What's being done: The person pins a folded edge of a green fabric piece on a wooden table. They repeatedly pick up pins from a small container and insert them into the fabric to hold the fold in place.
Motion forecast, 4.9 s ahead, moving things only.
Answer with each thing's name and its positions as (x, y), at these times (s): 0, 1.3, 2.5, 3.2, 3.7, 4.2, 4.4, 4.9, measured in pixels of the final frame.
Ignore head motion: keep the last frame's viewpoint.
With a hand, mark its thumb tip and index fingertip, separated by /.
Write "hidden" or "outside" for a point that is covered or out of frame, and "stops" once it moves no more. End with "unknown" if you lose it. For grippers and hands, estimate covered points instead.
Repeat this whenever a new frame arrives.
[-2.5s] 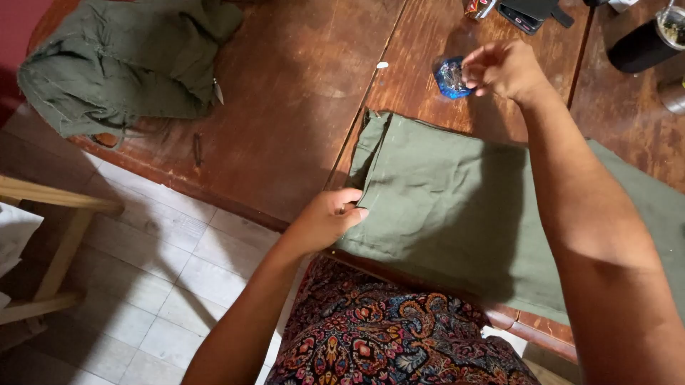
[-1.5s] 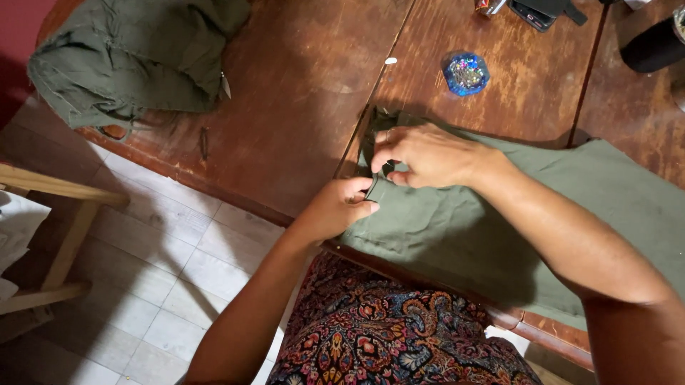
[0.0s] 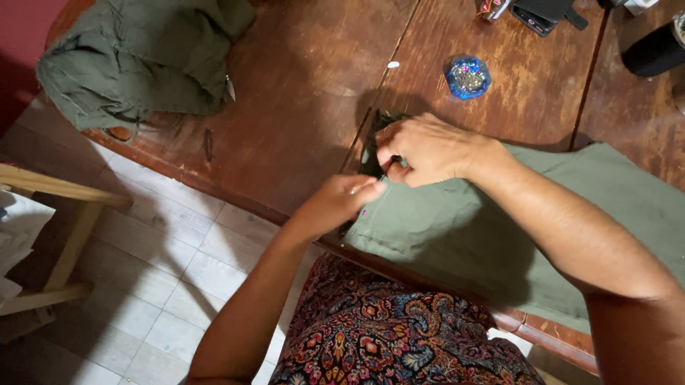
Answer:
sewing pin: hidden (392, 164) (383, 173) (382, 177) (382, 181) (384, 177) stops
right hand: (394, 175)/(390, 173) (396, 170)/(390, 159) (383, 170)/(385, 167) (386, 176)/(389, 170) (383, 184)/(395, 177) (382, 176)/(388, 171) (388, 167)/(391, 168) (392, 167)/(396, 168)

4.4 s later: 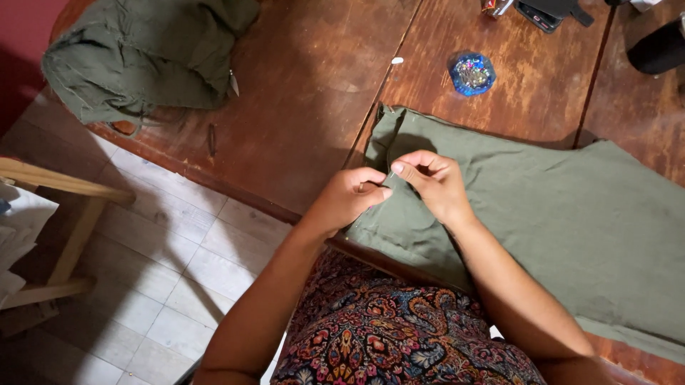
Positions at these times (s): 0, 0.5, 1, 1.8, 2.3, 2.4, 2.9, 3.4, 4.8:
right hand: (391, 164)/(393, 165) (394, 164)/(398, 165) (392, 163)/(394, 167) (397, 160)/(402, 168) (397, 161)/(400, 171) (397, 162)/(400, 172) (396, 166)/(403, 172) (397, 164)/(405, 170) (389, 175)/(399, 179)

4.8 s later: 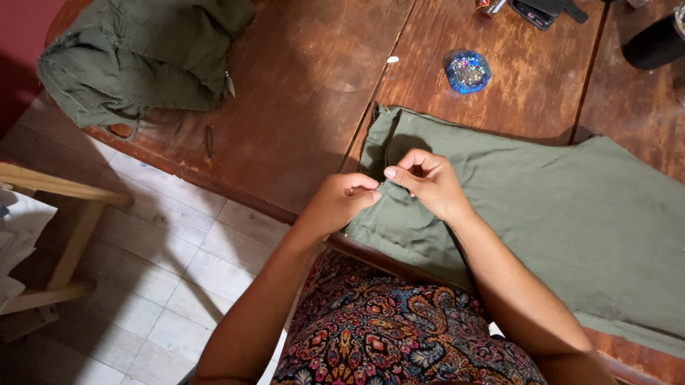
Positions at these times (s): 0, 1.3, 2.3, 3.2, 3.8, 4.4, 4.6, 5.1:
sewing pin: hidden hidden hidden hidden (477, 63) (491, 51) (435, 126) (403, 147)
left hand: (375, 193)/(379, 183) (376, 195)/(381, 185) (368, 202)/(373, 194) (379, 170)/(383, 169) (396, 168)/(390, 153) (398, 160)/(393, 153) (391, 159)/(388, 149) (391, 159)/(389, 148)
right hand: (386, 174)/(396, 177) (389, 168)/(396, 180) (356, 164)/(398, 169) (460, 73)/(471, 70) (485, 57)/(481, 57) (500, 36)/(499, 50) (434, 115)/(437, 116) (404, 148)/(411, 138)

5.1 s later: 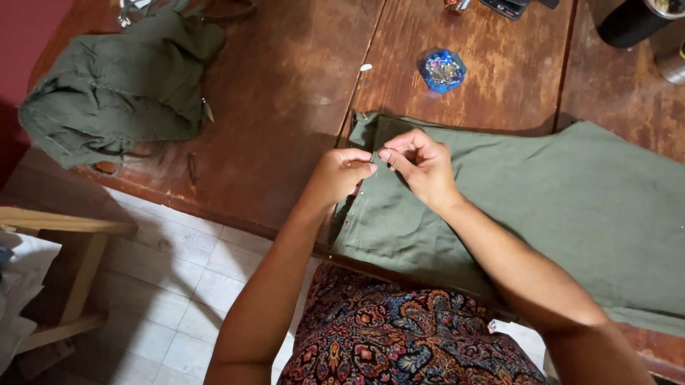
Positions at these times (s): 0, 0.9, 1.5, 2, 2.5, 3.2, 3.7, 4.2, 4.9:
right hand: (380, 155)/(386, 145) (379, 158)/(384, 152) (381, 151)/(385, 146) (381, 145)/(384, 145) (379, 148)/(383, 148) (375, 161)/(383, 161) (382, 149)/(387, 155) (382, 146)/(388, 154) (377, 153)/(385, 160)

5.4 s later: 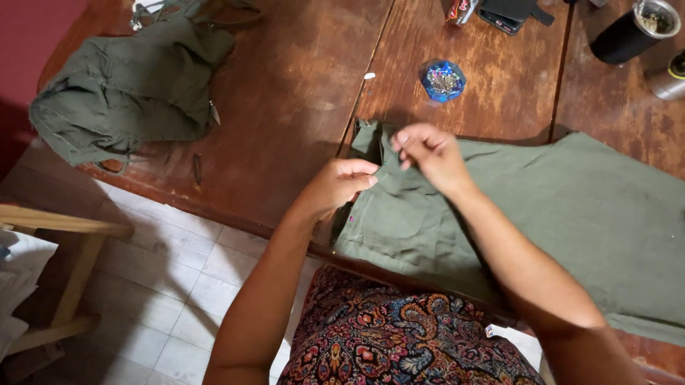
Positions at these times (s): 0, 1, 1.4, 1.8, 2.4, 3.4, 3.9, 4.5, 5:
left hand: (373, 180)/(373, 167) (382, 197)/(383, 174) (415, 149)/(405, 133) (399, 159)/(392, 142) (404, 146)/(402, 138) (403, 148)/(399, 143) (404, 147)/(396, 143) (398, 152)/(394, 135) (403, 139)/(399, 130)
right hand: (398, 134)/(394, 140) (409, 125)/(408, 111) (417, 119)/(412, 102) (419, 137)/(409, 130) (423, 125)/(407, 116) (407, 131)/(428, 135) (413, 122)/(410, 114) (408, 133)/(396, 112) (406, 120)/(398, 111)

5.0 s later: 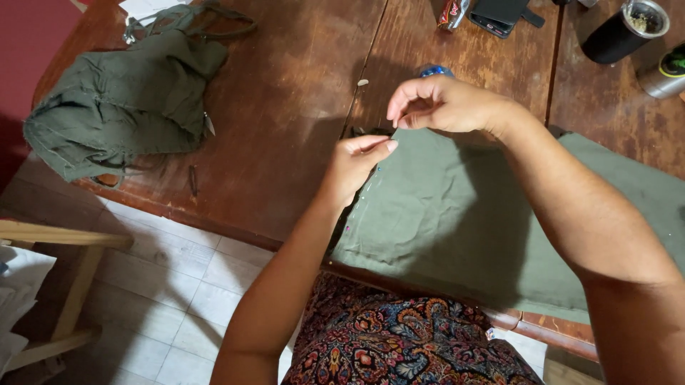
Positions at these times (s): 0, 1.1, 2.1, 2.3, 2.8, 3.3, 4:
sewing pin: hidden hidden hidden hidden (437, 85) (440, 77) (381, 136)
left hand: (397, 145)/(393, 136) (386, 147)/(380, 145) (386, 139)/(383, 139) (386, 139)/(382, 138) (385, 139)/(381, 136) (383, 140)/(380, 137) (389, 134)/(381, 132)
right hand: (399, 127)/(390, 118) (456, 74)/(425, 61) (438, 90)/(439, 90) (430, 86)/(439, 86) (440, 84)/(437, 82) (453, 80)/(455, 75) (384, 138)/(388, 130)

